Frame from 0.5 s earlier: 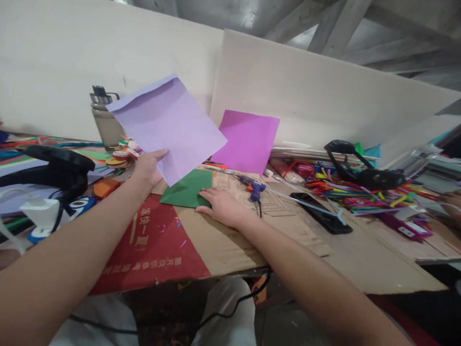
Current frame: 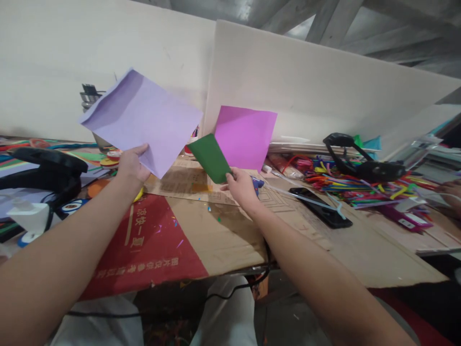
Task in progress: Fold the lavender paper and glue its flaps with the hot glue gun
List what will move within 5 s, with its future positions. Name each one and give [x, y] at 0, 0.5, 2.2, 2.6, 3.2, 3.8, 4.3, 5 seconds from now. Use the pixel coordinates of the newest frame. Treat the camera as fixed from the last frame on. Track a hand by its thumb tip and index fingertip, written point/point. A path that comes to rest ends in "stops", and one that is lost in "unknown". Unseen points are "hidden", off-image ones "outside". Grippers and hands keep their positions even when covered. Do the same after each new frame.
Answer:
lavender paper sheet: [143, 121] [134, 126] [127, 123] [161, 136] [190, 143] [183, 148] [195, 146] [207, 138]
small green paper: [210, 158] [207, 155] [198, 155] [190, 190] [185, 199] stops
left hand: [151, 144]/[147, 134] [147, 147]/[142, 141] [141, 145]/[137, 142] [160, 154]/[157, 142] [176, 160]/[176, 150] [170, 154]/[175, 152] [174, 153]/[174, 149] [141, 138]/[164, 143]
right hand: [225, 174]/[220, 172] [230, 172]/[222, 169] [222, 181]/[210, 177] [209, 190]/[209, 193] [219, 174]/[218, 173] [204, 192]/[199, 176] [224, 172]/[225, 174] [225, 172]/[228, 164]

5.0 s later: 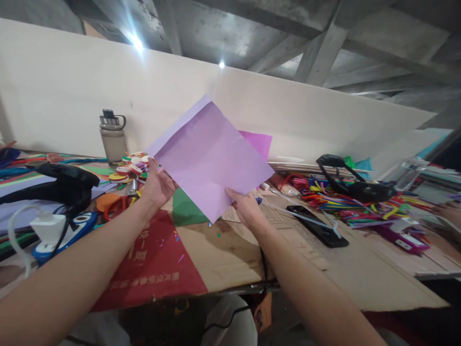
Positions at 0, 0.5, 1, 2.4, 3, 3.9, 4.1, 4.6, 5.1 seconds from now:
lavender paper sheet: [210, 159] [209, 172] [215, 173] [200, 188] [197, 188] [198, 186] [188, 173] [193, 163] [217, 175]
left hand: [153, 157]/[172, 162] [166, 167]/[169, 164] [176, 186]/[179, 180] [191, 192]/[190, 187] [189, 187]/[191, 189] [191, 188]/[192, 187] [180, 176]/[179, 173] [173, 163]/[173, 158] [197, 182]/[196, 176]
right hand: [226, 190]/[228, 181] [229, 189]/[228, 185] [241, 178]/[240, 174] [227, 191]/[228, 183] [220, 196]/[217, 189] [210, 205]/[204, 204] [212, 204]/[205, 204] [212, 208]/[205, 209] [219, 193]/[217, 186]

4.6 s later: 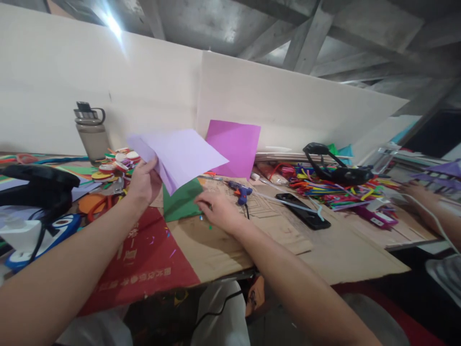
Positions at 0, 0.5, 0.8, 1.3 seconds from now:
lavender paper sheet: [180, 158] [205, 169] [205, 175] [196, 175]
left hand: [158, 158]/[158, 153] [185, 177]/[184, 171] [169, 166]/[173, 164] [171, 179]/[172, 172]
right hand: [201, 202]/[195, 204] [207, 187]/[206, 180] [207, 193]/[207, 181] [212, 190]/[213, 182]

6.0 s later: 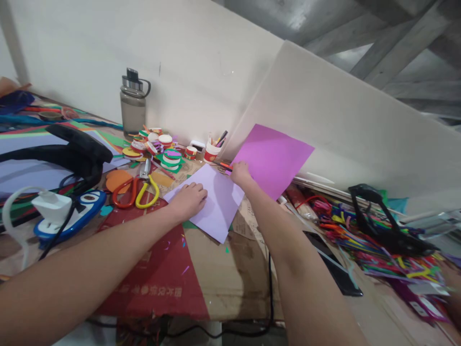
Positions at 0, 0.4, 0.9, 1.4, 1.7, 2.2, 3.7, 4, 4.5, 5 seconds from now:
lavender paper sheet: [210, 200] [206, 192] [213, 198] [209, 186] stops
orange and black utility knife: [227, 168] [248, 182] [252, 200] [247, 215] [244, 218] [244, 222] stops
left hand: [205, 200]/[204, 199] [207, 194]/[204, 194] [216, 228]/[212, 221] [221, 208]/[211, 208] [219, 207]/[219, 201] [222, 213]/[222, 214] [224, 235]/[227, 213] unknown
right hand: [230, 172]/[232, 168] [249, 192]/[246, 184] [252, 204]/[249, 201] [248, 218]/[247, 216] [250, 222]/[241, 214] [253, 225]/[243, 218] [254, 227]/[245, 221] [253, 226]/[243, 219] stops

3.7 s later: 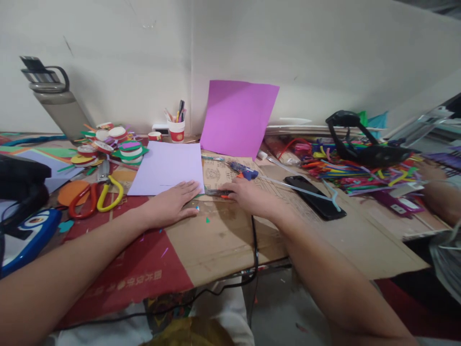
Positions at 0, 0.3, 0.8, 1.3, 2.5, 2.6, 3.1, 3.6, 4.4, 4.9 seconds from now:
orange and black utility knife: [221, 193] [221, 193] [220, 195] [220, 195] [219, 195] [219, 195] [220, 196] [219, 197] [223, 184] [222, 179]
right hand: [229, 194]/[221, 191] [228, 193]/[218, 190] [227, 196]/[219, 193] [226, 197]/[218, 192] [226, 195]/[217, 192] [225, 195]/[216, 192] [225, 196]/[215, 194] [225, 197]/[216, 195] [225, 190]/[226, 193] [225, 183]/[229, 189]

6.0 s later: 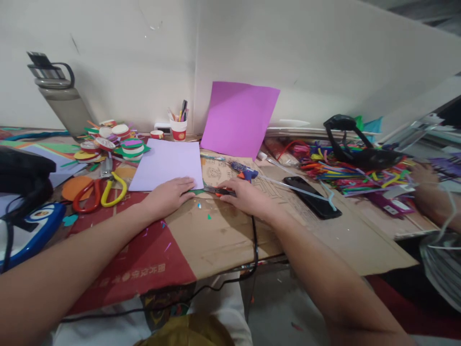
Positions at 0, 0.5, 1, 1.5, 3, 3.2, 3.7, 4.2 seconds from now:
orange and black utility knife: [221, 191] [217, 192] [212, 193] [216, 192] [208, 193] [206, 193] [211, 193] [210, 193]
left hand: [196, 193]/[198, 185] [199, 201]/[198, 182] [199, 199]/[197, 181] [202, 196]/[200, 179] [195, 203]/[197, 182] unknown
right hand: [221, 196]/[216, 190] [218, 197]/[213, 190] [215, 198]/[211, 192] [218, 196]/[214, 191] [210, 199]/[205, 192] stops

